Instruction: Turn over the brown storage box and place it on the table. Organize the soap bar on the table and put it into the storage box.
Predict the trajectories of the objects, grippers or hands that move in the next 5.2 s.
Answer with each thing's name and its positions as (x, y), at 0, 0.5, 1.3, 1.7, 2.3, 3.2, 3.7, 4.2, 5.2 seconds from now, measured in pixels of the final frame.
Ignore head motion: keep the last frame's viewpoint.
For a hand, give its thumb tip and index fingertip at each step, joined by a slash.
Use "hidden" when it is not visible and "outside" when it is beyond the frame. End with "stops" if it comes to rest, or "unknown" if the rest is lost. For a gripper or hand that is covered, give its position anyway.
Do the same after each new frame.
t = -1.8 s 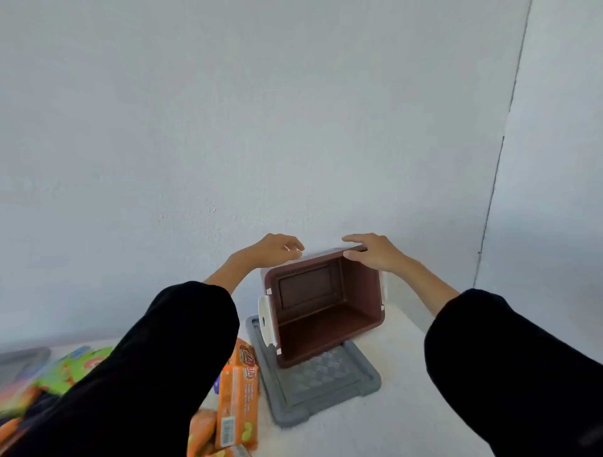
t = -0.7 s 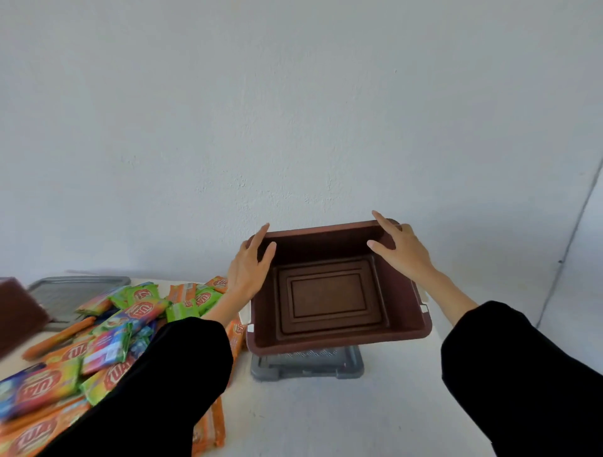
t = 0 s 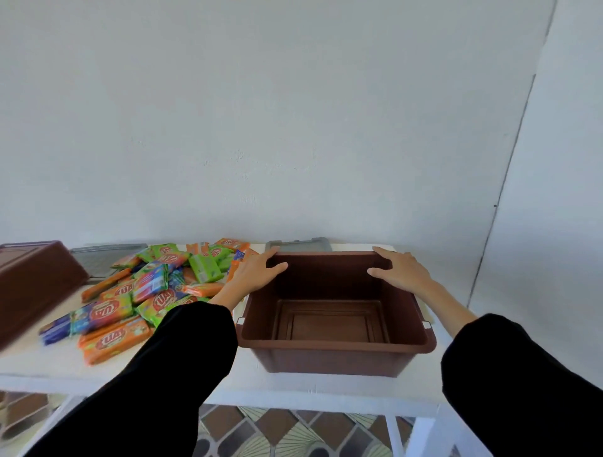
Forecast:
grey plastic lid: (298, 246) (298, 246) (298, 246) (305, 247) (326, 191) (329, 209) stops
rainbow soap bar: (102, 313) (102, 313) (102, 313) (102, 313) (102, 313) (102, 313) (102, 313) (102, 313) (134, 271)
rainbow soap bar: (151, 282) (151, 282) (151, 282) (151, 282) (151, 282) (151, 282) (151, 282) (149, 285) (196, 250)
left hand: (287, 262)/(276, 245) (297, 225)/(283, 231) (288, 259)/(274, 244) (302, 256)/(288, 236) (315, 209)/(306, 175) (291, 197)/(288, 179) (140, 256)/(136, 244) (117, 321)/(97, 301) (152, 283)/(143, 257)
right hand: (368, 268)/(374, 245) (375, 250)/(376, 237) (325, 253)/(326, 241) (319, 263)/(323, 245) (346, 208)/(350, 177) (329, 196)/(331, 173) (187, 244)/(178, 220) (145, 299)/(133, 274) (193, 264)/(188, 241)

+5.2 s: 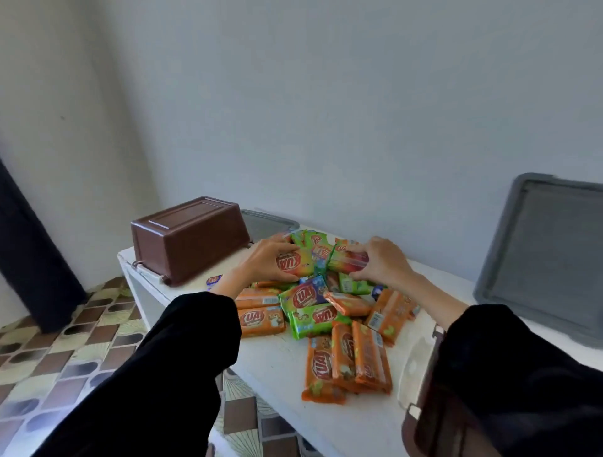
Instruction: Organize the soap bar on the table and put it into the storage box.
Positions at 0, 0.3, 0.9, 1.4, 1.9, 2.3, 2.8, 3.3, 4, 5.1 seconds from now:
rainbow soap bar: (287, 261) (373, 276) (514, 411) (501, 438) (497, 433) stops
rainbow soap bar: (352, 258) (451, 291) outside outside stops
orange soap bar: (258, 320) (258, 320) (258, 320) (258, 320) (258, 320) (258, 320) (257, 323) (259, 334) (247, 352) (529, 409)
orange soap bar: (322, 369) (322, 369) (322, 369) (322, 369) (322, 369) (322, 369) (314, 361) (311, 401) (310, 402) outside
left hand: (300, 282)/(298, 248) (385, 304)/(387, 261) (531, 448)/(535, 390) outside/(523, 417) (553, 434)/(552, 398) (344, 296)/(350, 286) (256, 342)/(261, 311) (273, 346)/(267, 317) (257, 364)/(259, 331) (533, 442)/(577, 411)
right hand: (347, 277)/(346, 246) (445, 322)/(443, 269) outside/(601, 422) outside/(583, 443) outside/(576, 417) (390, 322)/(388, 285) (298, 371)/(308, 344) (301, 395)/(302, 357) (293, 406)/(296, 363) outside/(601, 422)

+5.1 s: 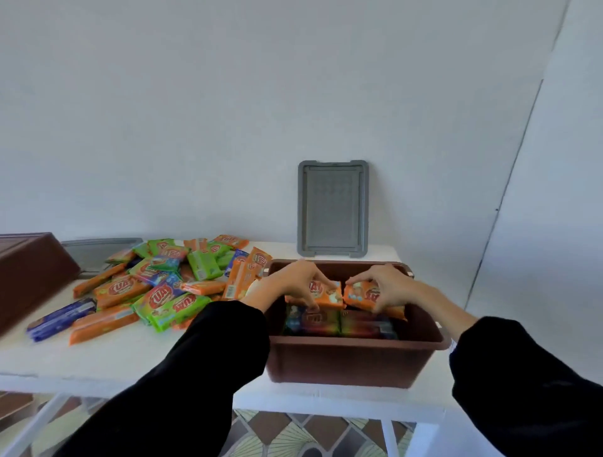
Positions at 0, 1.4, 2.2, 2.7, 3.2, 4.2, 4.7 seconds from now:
orange soap bar: (316, 293) (308, 323) stops
orange soap bar: (374, 298) hidden hidden hidden hidden (366, 329) (366, 329)
orange soap bar: hidden hidden (107, 323) (105, 338) (100, 348) (255, 254) (314, 313)
orange soap bar: (203, 287) (203, 287) (202, 298) (211, 304) (194, 305) (322, 254) (368, 310)
left hand: (320, 309)/(337, 284) (175, 252)/(178, 248) (120, 321)/(109, 299) (123, 336)/(116, 310) (115, 348)/(114, 320) (262, 268)/(271, 236) (317, 322)/(334, 297)
right hand: (371, 315)/(345, 284) (221, 260)/(219, 237) (171, 308)/(177, 279) (187, 295)/(202, 292) (191, 325)/(179, 291) (314, 265)/(296, 229) (369, 328)/(347, 289)

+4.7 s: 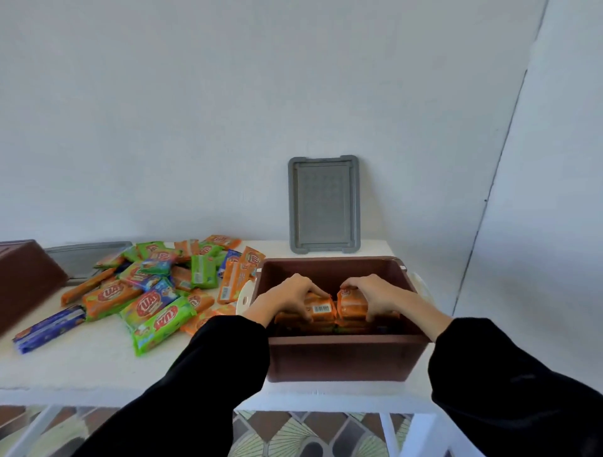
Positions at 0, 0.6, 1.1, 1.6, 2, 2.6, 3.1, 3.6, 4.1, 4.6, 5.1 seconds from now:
green soap bar: (163, 325) (163, 325) (163, 325) (161, 323) (166, 320) (122, 329) (184, 264) (308, 289) (313, 297) (305, 300) (305, 300)
orange soap bar: (232, 317) (232, 317) (232, 317) (232, 317) (227, 317) (189, 315) (267, 253) (363, 294) (361, 298) stops
left hand: (312, 319)/(328, 294) (318, 313)/(330, 290) (193, 267)/(195, 253) (165, 319)/(163, 296) (177, 332)/(177, 298) (134, 337)/(139, 302) (194, 281)/(203, 245) (309, 303)/(323, 278) (316, 312)/(328, 284) (313, 290)/(316, 269) (172, 268)/(173, 254)
right hand: (364, 323)/(341, 285) (353, 318)/(334, 286) (237, 262)/(232, 244) (184, 312)/(192, 291) (212, 318)/(220, 296) (177, 320)/(182, 291) (254, 260)/(247, 230) (357, 314)/(339, 278) (360, 309)/(338, 279) (336, 301)/(332, 270) (211, 272)/(211, 246)

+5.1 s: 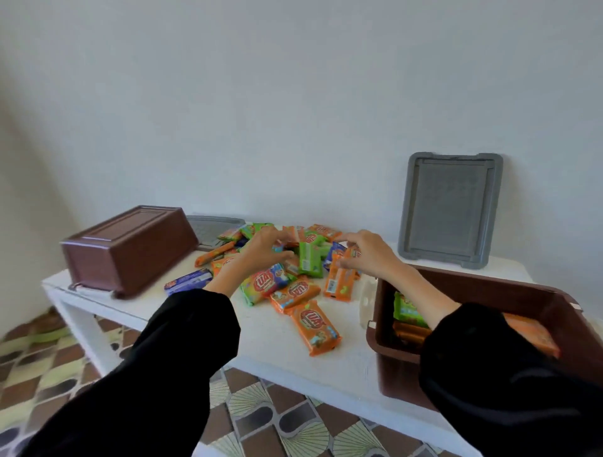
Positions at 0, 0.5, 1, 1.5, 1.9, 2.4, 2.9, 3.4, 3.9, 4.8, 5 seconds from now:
rainbow soap bar: (267, 282) (265, 281) (240, 299) (314, 239) (424, 274) (435, 305) stops
orange soap bar: (315, 327) (307, 329) (304, 331) (397, 252) (514, 296) (506, 322) stops
left hand: (294, 253)/(295, 240) (275, 294)/(264, 265) (249, 309)/(242, 279) (317, 258)/(319, 222) (421, 291)/(434, 259) (436, 325)/(447, 292) (437, 321)/(446, 289) (387, 261)/(389, 246) (241, 246)/(239, 230) (235, 283)/(229, 260) (231, 283)/(227, 259)
right hand: (333, 265)/(333, 238) (288, 328)/(300, 298) (294, 338)/(293, 302) (383, 260)/(375, 220) (507, 318)/(480, 263) (502, 337)/(474, 293) (496, 333)/(478, 291) (421, 281)/(416, 250) (284, 241)/(288, 221) (261, 252)/(271, 235) (271, 254)/(275, 232)

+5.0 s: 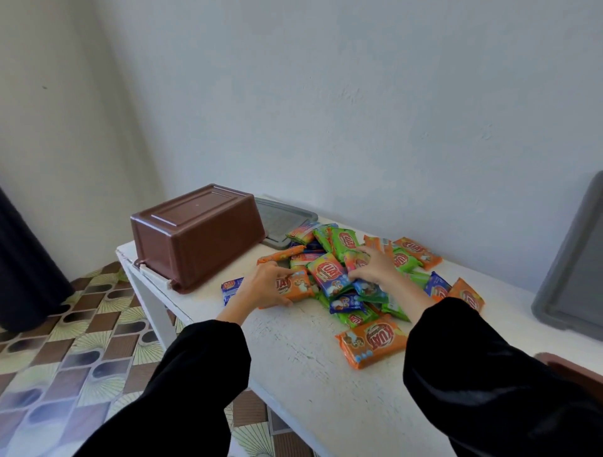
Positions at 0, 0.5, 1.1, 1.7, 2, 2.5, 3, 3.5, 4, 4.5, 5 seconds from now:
orange soap bar: (289, 285) (416, 267) outside outside outside outside outside stops
rainbow soap bar: (359, 266) (530, 274) outside outside outside outside outside stops
orange soap bar: (373, 341) (373, 341) (373, 341) (373, 341) (373, 341) (373, 341) (373, 341) (373, 341) (381, 341) (441, 311) outside
orange soap bar: (443, 333) (443, 333) (443, 333) (443, 333) (443, 333) (443, 333) (443, 333) (443, 333) (438, 343) (508, 295) outside
left hand: (295, 303)/(294, 269) (428, 297)/(429, 243) outside outside outside outside outside (408, 316)/(403, 291) (394, 358)/(386, 315) (466, 327)/(447, 281) outside
right hand: (349, 278)/(357, 246) (505, 288)/(492, 218) outside outside outside outside outside (491, 316)/(460, 281) (454, 345)/(413, 327) (518, 321)/(482, 268) outside

